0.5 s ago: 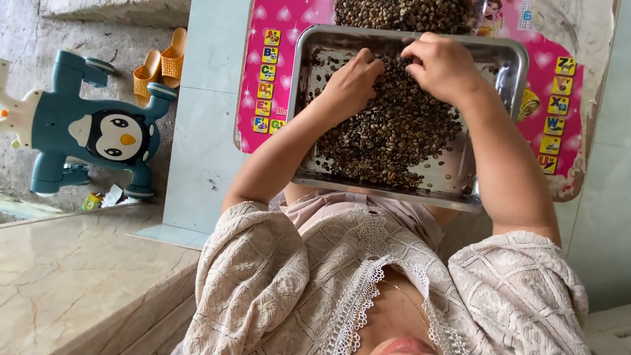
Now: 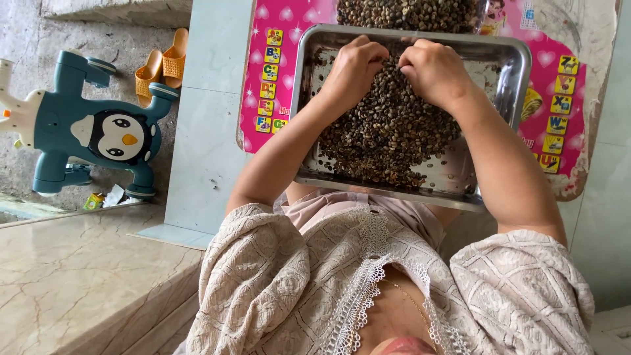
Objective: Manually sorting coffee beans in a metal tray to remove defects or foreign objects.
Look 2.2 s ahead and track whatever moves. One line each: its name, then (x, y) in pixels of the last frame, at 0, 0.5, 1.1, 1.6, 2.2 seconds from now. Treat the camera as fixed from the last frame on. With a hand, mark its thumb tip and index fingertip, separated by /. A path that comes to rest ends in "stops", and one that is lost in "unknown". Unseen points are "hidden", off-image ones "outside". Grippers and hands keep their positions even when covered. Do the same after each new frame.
small pinch of coffee beans: (383, 60) (401, 24) (389, 66) hidden hidden
small pinch of coffee beans: (400, 66) (423, 36) hidden hidden hidden
small pinch of coffee beans: hidden hidden (400, 74) (399, 62) (425, 14)
left hand: (379, 63)/(384, 60) (395, 51)/(400, 34) (383, 80)/(383, 85) (378, 10)/outside (378, 77)/(378, 81)
right hand: (408, 66)/(406, 67) (429, 42)/(427, 34) (406, 70)/(401, 67) (405, 68)/(403, 57) (424, 19)/(421, 3)

